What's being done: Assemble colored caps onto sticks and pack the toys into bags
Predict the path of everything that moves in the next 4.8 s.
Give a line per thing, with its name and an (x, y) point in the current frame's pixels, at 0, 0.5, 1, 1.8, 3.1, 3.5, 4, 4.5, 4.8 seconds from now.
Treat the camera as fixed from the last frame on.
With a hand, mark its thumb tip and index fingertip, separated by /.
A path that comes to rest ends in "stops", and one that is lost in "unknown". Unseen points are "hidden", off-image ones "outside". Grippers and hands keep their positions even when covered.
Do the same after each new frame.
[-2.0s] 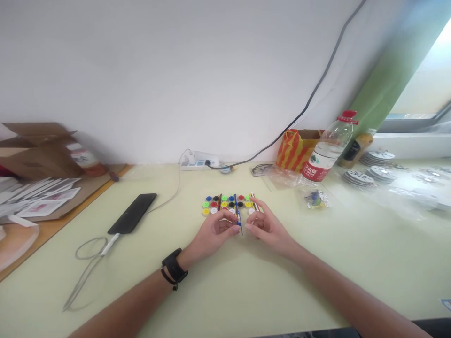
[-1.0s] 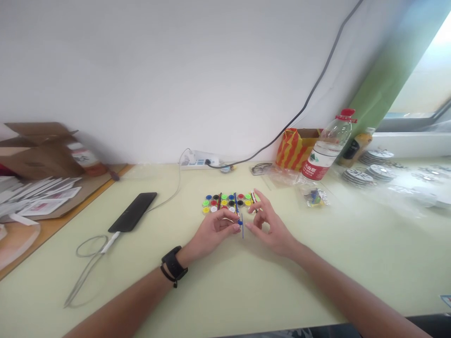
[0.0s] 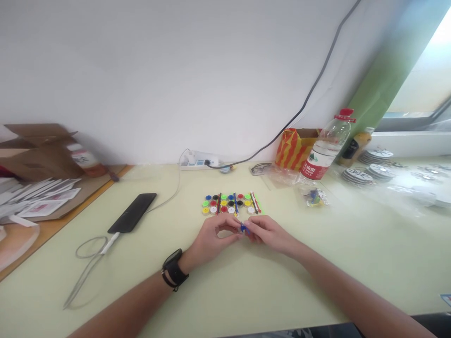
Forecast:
blue cap-and-stick spinner: (243, 228) (268, 205) (284, 209) stops
white plastic stick: (254, 203) (254, 203) (254, 203) (254, 203) (268, 202) (242, 226) (240, 222) (235, 225) (236, 229)
white round cap: (250, 210) (250, 210) (250, 210) (250, 210) (250, 210) (250, 210) (250, 210) (242, 229) (240, 231)
left hand: (243, 237)/(241, 232) (242, 238)/(242, 239) (241, 242)/(242, 245) (241, 242)/(243, 244) (235, 227)/(237, 212) (233, 220)/(237, 217) (237, 225)/(236, 233) (237, 225)/(239, 225) (242, 230)/(243, 232)
right hand: (243, 223)/(252, 240) (270, 209)/(277, 216) (286, 209)/(293, 216) (257, 210)/(258, 212) (263, 196)/(264, 201) (250, 221)/(254, 227) (252, 215)/(247, 207) (247, 234)/(243, 232) (244, 228)/(241, 227)

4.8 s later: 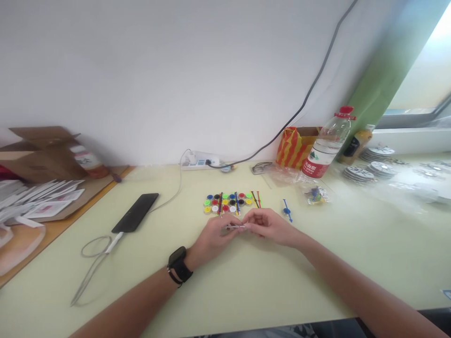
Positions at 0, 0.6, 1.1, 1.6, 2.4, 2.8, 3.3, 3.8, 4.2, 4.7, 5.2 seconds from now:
white plastic stick: (237, 226) (240, 228) (240, 234) (245, 235) (245, 233) (245, 233) (245, 233) (245, 233) (245, 233) (245, 233) (277, 233)
white round cap: (242, 228) (244, 230) (246, 234) (246, 235) (245, 234) (245, 234) (245, 234) (245, 234) (245, 234) (245, 234) (278, 233)
yellow plastic stick: (257, 200) (257, 200) (257, 200) (257, 200) (257, 200) (257, 200) (257, 200) (256, 204) (260, 198) (251, 213) (266, 219)
left hand: (244, 227)/(245, 229) (247, 233)/(250, 230) (247, 238)/(248, 240) (248, 249)/(248, 240) (230, 215)/(234, 214) (228, 211)/(232, 211) stops
right hand: (246, 226)/(243, 225) (247, 226)/(246, 221) (253, 233)/(249, 229) (253, 233)/(253, 232) (265, 209)/(271, 222) (267, 201)/(261, 202) (264, 201)/(259, 202) (260, 202)/(258, 205) (267, 195)/(264, 196) (247, 224)/(248, 216) (274, 226)/(273, 228)

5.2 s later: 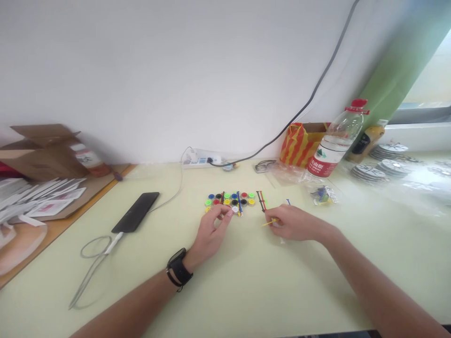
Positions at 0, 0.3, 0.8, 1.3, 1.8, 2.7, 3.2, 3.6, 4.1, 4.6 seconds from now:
white plastic stick: (281, 237) (295, 207) stops
white round cap: (282, 237) (289, 229) (302, 213) stops
yellow plastic stick: (270, 223) (289, 204) (259, 211) (256, 226) (246, 220) (246, 228) (245, 238) (250, 233) (246, 231) (242, 228)
yellow round cap: (252, 202) (252, 202) (251, 202) (246, 231) (240, 234) (240, 232) (241, 237) (244, 235) (242, 225) (240, 221)
left hand: (231, 212)/(233, 216) (232, 212)/(234, 217) (232, 215)/(235, 218) (248, 239)/(247, 226) (246, 242)/(244, 234) (248, 240)/(243, 234) (248, 243)/(242, 241) (248, 242)/(247, 239) (243, 232)/(239, 225) (241, 229)/(237, 222)
right hand: (278, 228)/(276, 231) (293, 211)/(289, 210) (261, 213)/(252, 201) (254, 233)/(252, 234) (253, 225)/(237, 222) (249, 237)/(245, 230) (249, 242)/(248, 235) (251, 237)/(251, 231) (254, 222)/(249, 219) (254, 215)/(262, 236)

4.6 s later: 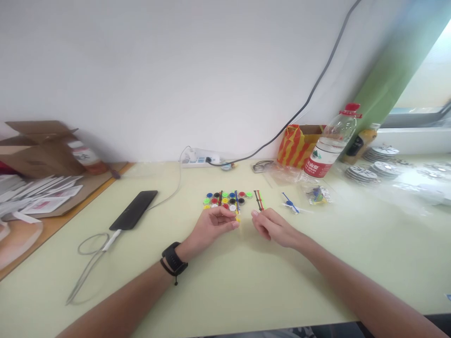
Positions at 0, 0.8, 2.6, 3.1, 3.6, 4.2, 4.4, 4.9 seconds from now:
yellow plastic stick: (240, 225) (244, 233) (280, 205) (280, 205) (280, 205) hidden hidden hidden
yellow round cap: (238, 219) (241, 224) (278, 206) (278, 206) (278, 206) hidden hidden hidden
left hand: (239, 226)/(235, 220) (243, 235)/(239, 228) (242, 227)/(240, 229) stops
right hand: (252, 213)/(259, 233) (240, 228)/(251, 237) unknown

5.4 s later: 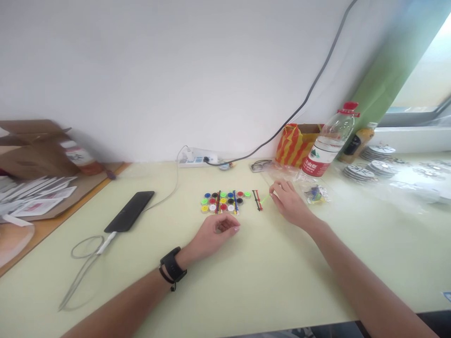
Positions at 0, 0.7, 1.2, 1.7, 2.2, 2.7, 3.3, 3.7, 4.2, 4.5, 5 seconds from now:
lime green plastic stick: (266, 198) (271, 188) (256, 196) (255, 196) (261, 210) (256, 219) (252, 199) (255, 197) (262, 193) (256, 207) (240, 231)
lime green round cap: (247, 193) (247, 193) (247, 194) (248, 194) (250, 214) (242, 235) (242, 238) (242, 238) (239, 233) (236, 225) (237, 226)
left hand: (240, 229)/(239, 232) (240, 229)/(239, 232) (241, 229)/(240, 232) (241, 229)/(239, 232) (243, 234)/(241, 227) (243, 240)/(246, 231) (244, 241)/(246, 240) (244, 241)/(247, 240) (243, 237)/(241, 234) (242, 232)/(240, 224) (243, 234)/(244, 225)
right hand: (275, 195)/(271, 198) (269, 191)/(269, 190) (263, 198)/(258, 198) (263, 199)/(261, 203) (266, 210)/(265, 215) (258, 201)/(259, 208) (263, 201)/(256, 201) (267, 200)/(258, 200) (271, 193)/(265, 192) (262, 206)/(257, 206) (249, 228)/(247, 225)

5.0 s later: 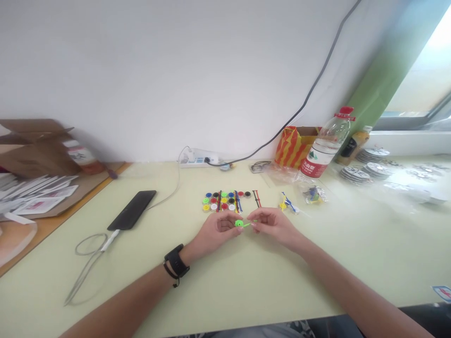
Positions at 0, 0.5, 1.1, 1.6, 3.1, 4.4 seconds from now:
right hand: (251, 225)/(248, 222) (252, 227)/(251, 225) (254, 227)/(251, 225) (253, 230)/(251, 228) (254, 225)/(254, 198) (253, 222)/(257, 232)

